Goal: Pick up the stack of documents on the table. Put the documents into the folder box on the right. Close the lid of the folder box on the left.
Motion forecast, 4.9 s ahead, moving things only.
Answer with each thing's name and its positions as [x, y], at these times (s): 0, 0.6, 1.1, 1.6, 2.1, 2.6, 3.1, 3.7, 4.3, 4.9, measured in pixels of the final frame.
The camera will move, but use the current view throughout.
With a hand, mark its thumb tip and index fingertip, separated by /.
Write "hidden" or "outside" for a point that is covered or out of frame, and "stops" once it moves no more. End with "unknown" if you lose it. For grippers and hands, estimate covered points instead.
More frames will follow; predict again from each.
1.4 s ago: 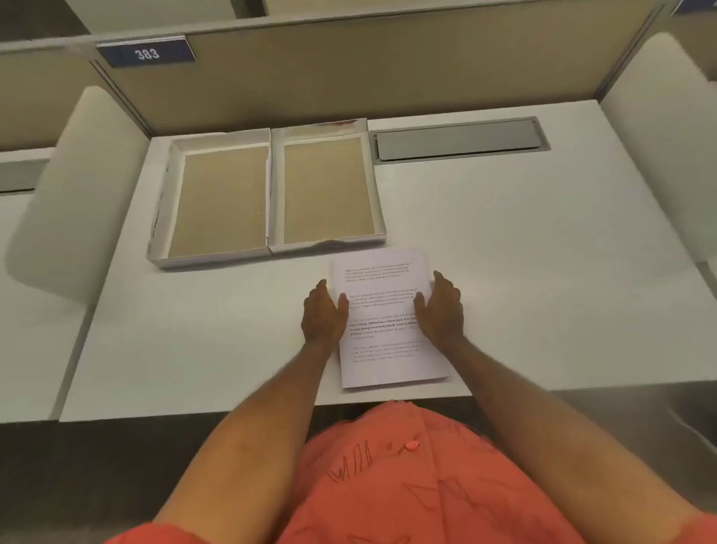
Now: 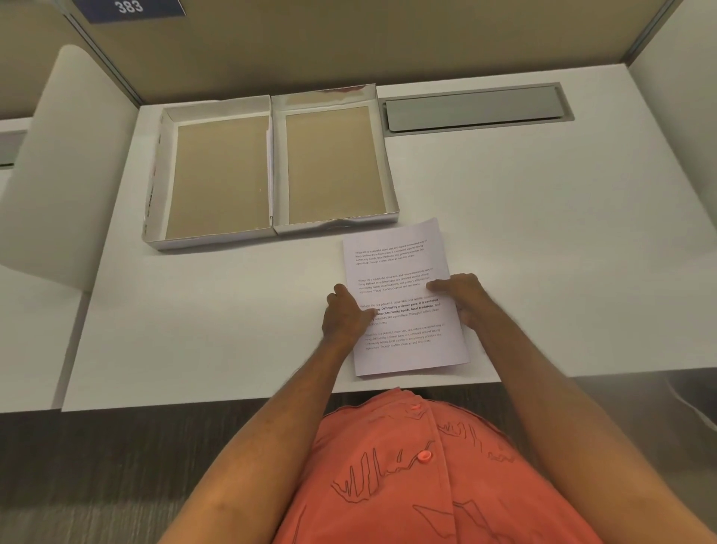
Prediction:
stack of printed documents: [403, 297] [386, 283] [401, 247] [397, 249] [381, 215] [318, 140] [323, 157] [317, 151] stops
white folder box with hinged lid: [274, 167] [274, 167] [274, 167] [274, 167] [274, 167] [274, 167] [274, 167] [274, 167] [277, 172] [263, 154]
left hand: [376, 312]/[346, 297] [364, 295]/[328, 281] [343, 257]/[344, 232] [342, 268]/[344, 239] [334, 249]/[332, 227] [290, 172]/[285, 166] [300, 189]/[285, 170] [296, 188]/[285, 164] [223, 235]/[185, 249] [227, 208]/[172, 197]
right hand: [428, 292]/[433, 292] [423, 274]/[416, 262] [443, 266]/[444, 237] [440, 268]/[433, 239] [420, 238]/[418, 218] [363, 159]/[366, 147] [362, 177]/[369, 163] [345, 181]/[350, 162] [268, 220]/[267, 198] [267, 218]/[266, 198]

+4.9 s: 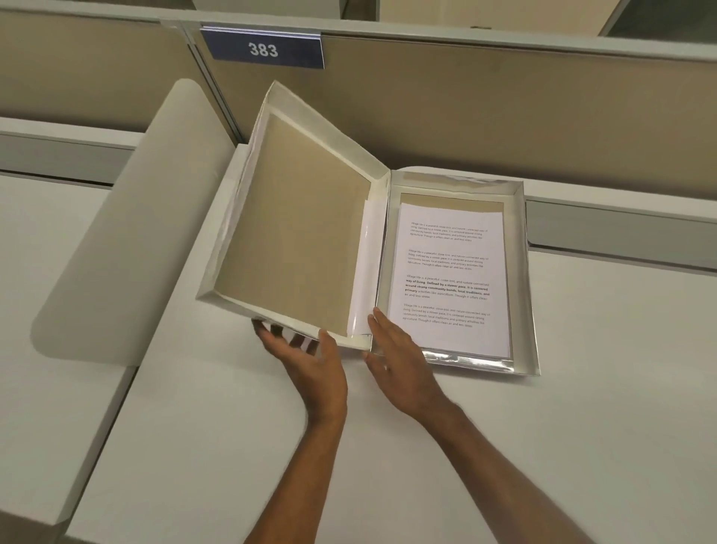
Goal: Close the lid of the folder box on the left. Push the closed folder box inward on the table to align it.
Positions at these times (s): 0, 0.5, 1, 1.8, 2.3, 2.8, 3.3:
white folder box with hinged lid: [375, 252] [438, 247] [451, 263] [457, 269] stops
left hand: [326, 333]/[265, 314] [408, 358]/[397, 312] [398, 336]/[370, 308] [373, 337]/[370, 322] [372, 338]/[374, 324] [367, 332]/[374, 321] [375, 336]/[355, 312]
right hand: [370, 349]/[371, 316] [508, 321]/[496, 305] [545, 340]/[546, 326] [552, 356]/[531, 345] [539, 360]/[529, 369] [535, 361]/[532, 378] [530, 354]/[547, 339]

